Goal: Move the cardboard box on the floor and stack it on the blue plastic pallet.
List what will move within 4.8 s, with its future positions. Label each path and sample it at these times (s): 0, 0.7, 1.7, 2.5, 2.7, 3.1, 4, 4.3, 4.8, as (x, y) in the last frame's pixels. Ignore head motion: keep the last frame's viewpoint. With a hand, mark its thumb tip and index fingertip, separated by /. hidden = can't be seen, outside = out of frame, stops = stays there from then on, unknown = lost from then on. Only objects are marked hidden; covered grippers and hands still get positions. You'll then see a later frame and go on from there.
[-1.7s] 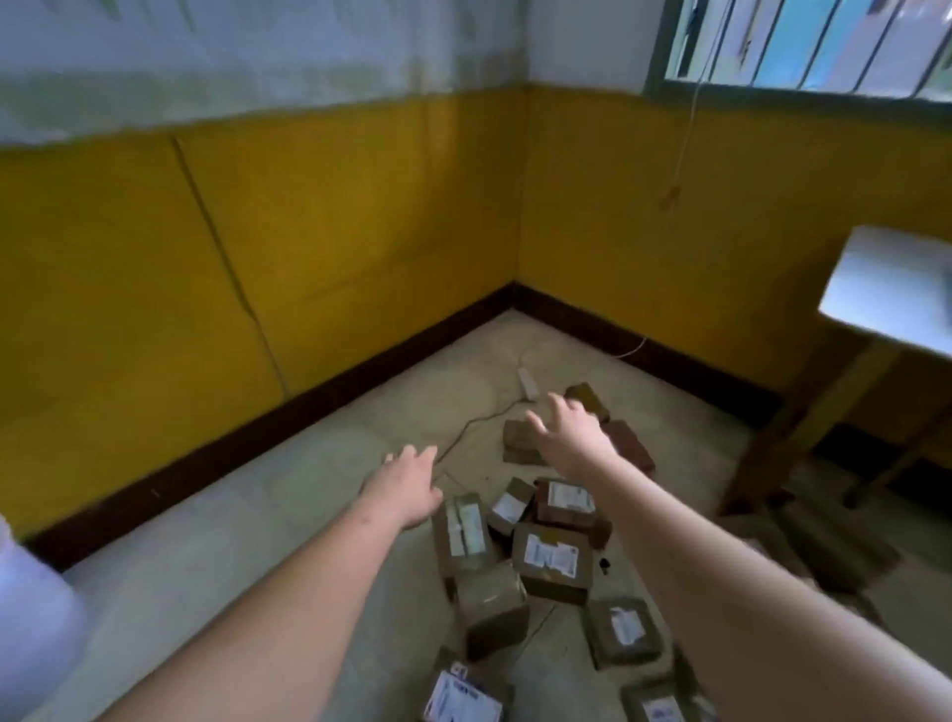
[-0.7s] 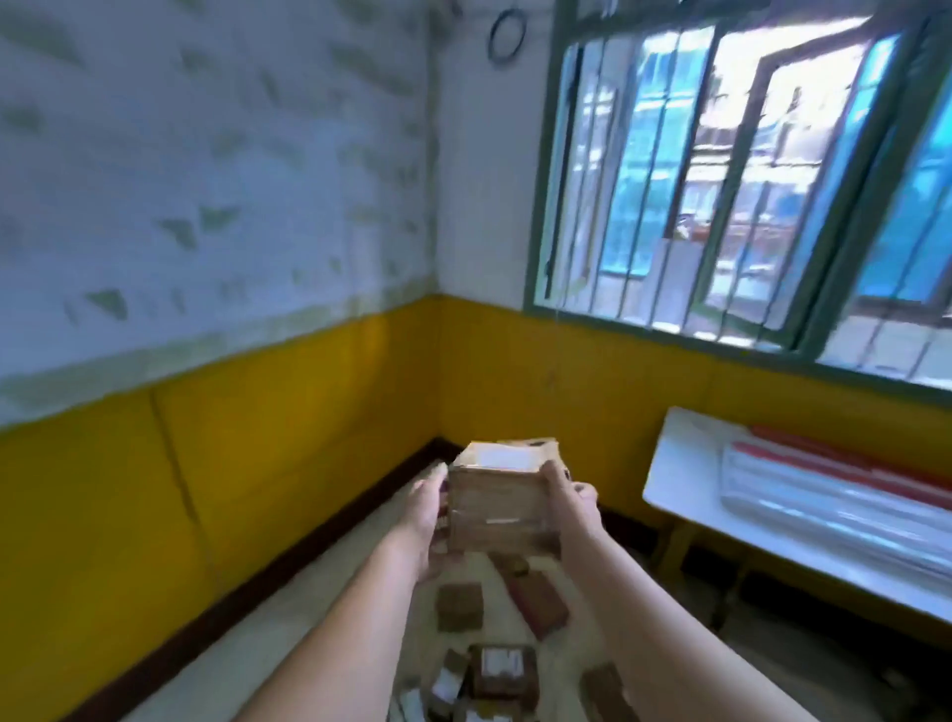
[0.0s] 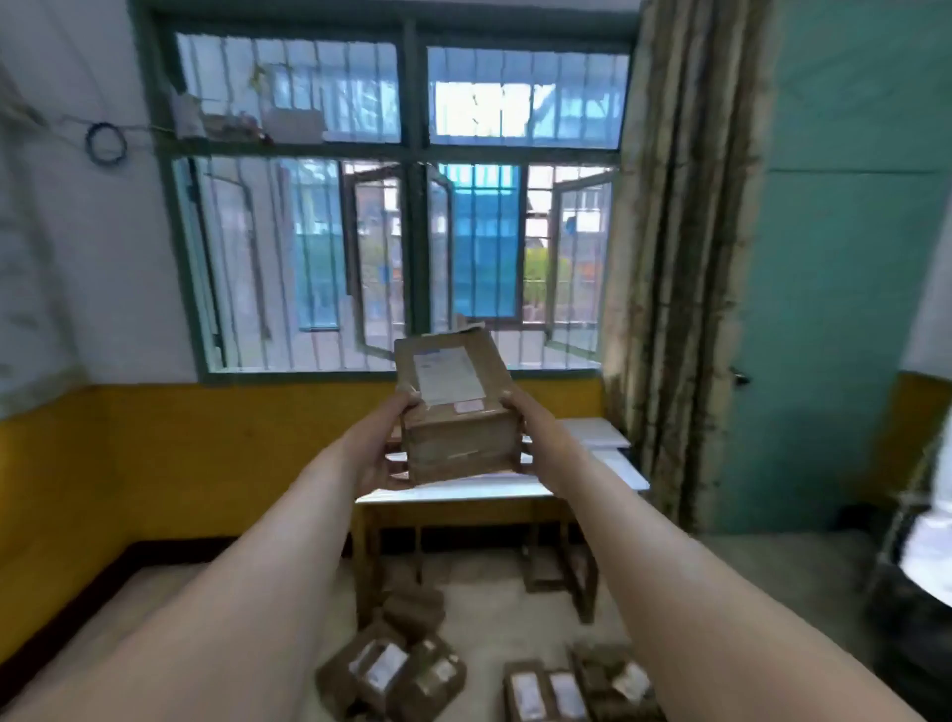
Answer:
cardboard box with blue-marked white label: (457, 405) (898, 469) (880, 434) (764, 605) (744, 651) (734, 701) hidden hidden hidden
left hand: (423, 397)/(429, 420) (861, 463)/(851, 479) (861, 429)/(857, 443) (755, 606)/(742, 606) (725, 653)/(714, 657) (716, 692)/(698, 673) (714, 406)/(688, 395) (699, 404)/(661, 383) (483, 512)/(426, 487)
right hand: (503, 398)/(496, 408) outside/(944, 490) (901, 434)/(888, 446) (783, 601)/(777, 603) (760, 643)/(753, 648) (754, 702)/(749, 700) (709, 370)/(701, 366) (684, 315)/(665, 313) (452, 405)/(436, 389)

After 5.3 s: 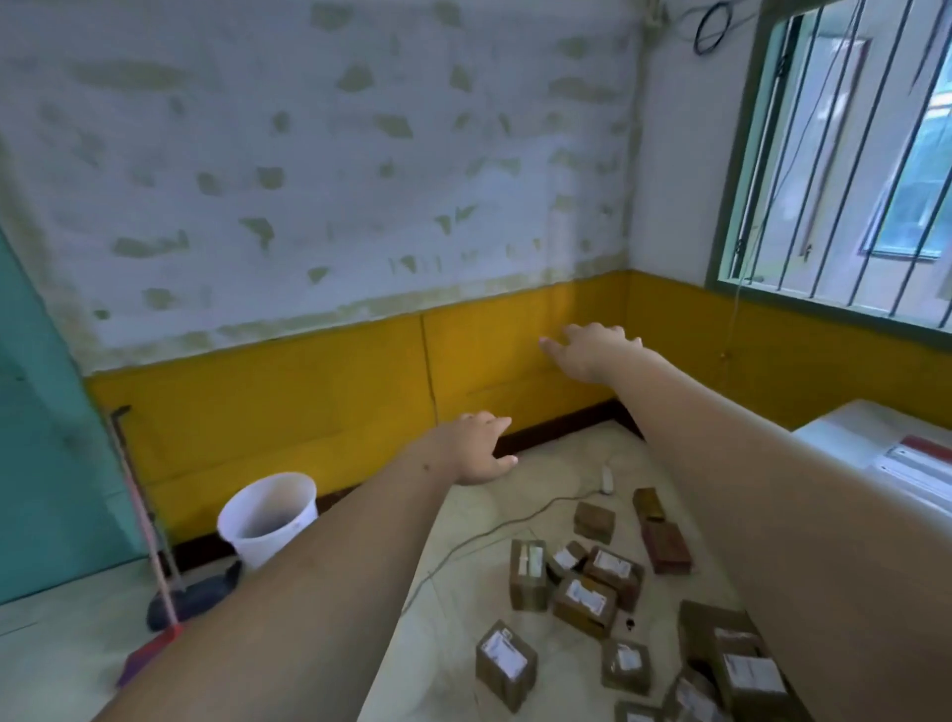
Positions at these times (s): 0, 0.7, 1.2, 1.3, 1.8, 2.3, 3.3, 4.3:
cardboard box with barcode label and red sticker: (506, 662) (506, 662) (504, 657) (506, 652) (613, 434) (763, 517) hidden hidden
left hand: (515, 456)/(505, 413) (482, 485)/(482, 466) (503, 630)/(490, 625) (510, 624)/(499, 629) (600, 404)/(592, 412) (720, 433)/(759, 417) unknown
right hand: (542, 337)/(570, 328) (531, 476)/(553, 474) (517, 635)/(537, 647) (523, 633)/(535, 643) (638, 423)/(655, 432) (854, 566)/(837, 564) unknown

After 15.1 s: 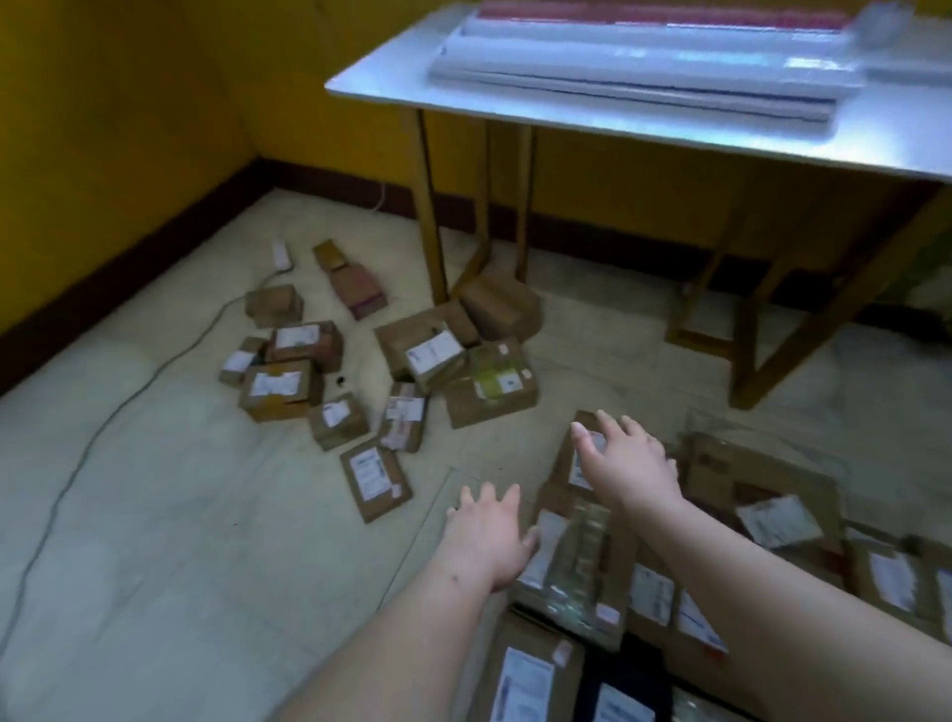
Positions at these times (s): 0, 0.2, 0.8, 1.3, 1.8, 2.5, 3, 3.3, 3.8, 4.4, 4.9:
flat cardboard box with white label: (375, 476) (375, 476) (375, 476) (364, 482) (354, 385) outside outside outside outside hidden hidden
left hand: (536, 522)/(512, 476) (399, 515)/(389, 479) (313, 433)/(304, 427) (351, 492)/(357, 494) (316, 382)/(329, 375) outside outside outside outside unknown
right hand: (576, 421)/(600, 408) (422, 397)/(457, 388) (355, 392)/(371, 403) (375, 487)/(387, 486) (371, 409)/(387, 400) outside outside outside outside unknown

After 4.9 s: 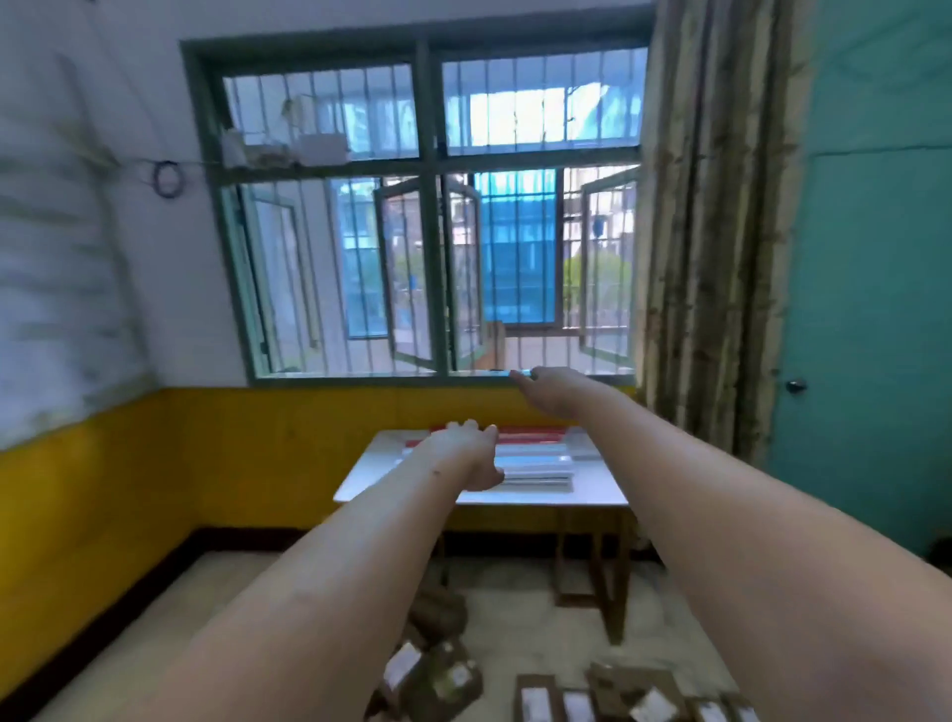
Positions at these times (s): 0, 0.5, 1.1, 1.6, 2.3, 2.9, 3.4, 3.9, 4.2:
small brown box with handwriting on one side: (217, 675) (217, 675) (217, 675) (217, 675) (217, 675) (217, 670) (193, 449) (143, 399) (171, 447)
left hand: (502, 466)/(491, 417) (261, 528)/(255, 501) (176, 485)/(168, 471) (122, 474)/(122, 463) (162, 524)/(163, 516) (210, 643)/(206, 661) (175, 433)/(175, 446) (112, 391)/(141, 391) (129, 432)/(179, 427)
right hand: (509, 371)/(533, 375) (313, 436)/(343, 439) (215, 419)/(244, 420) (181, 429)/(208, 433) (223, 504)/(238, 504) (233, 634)/(244, 648) (209, 433)/(220, 436) (147, 396)/(180, 390) (176, 442)/(206, 444)

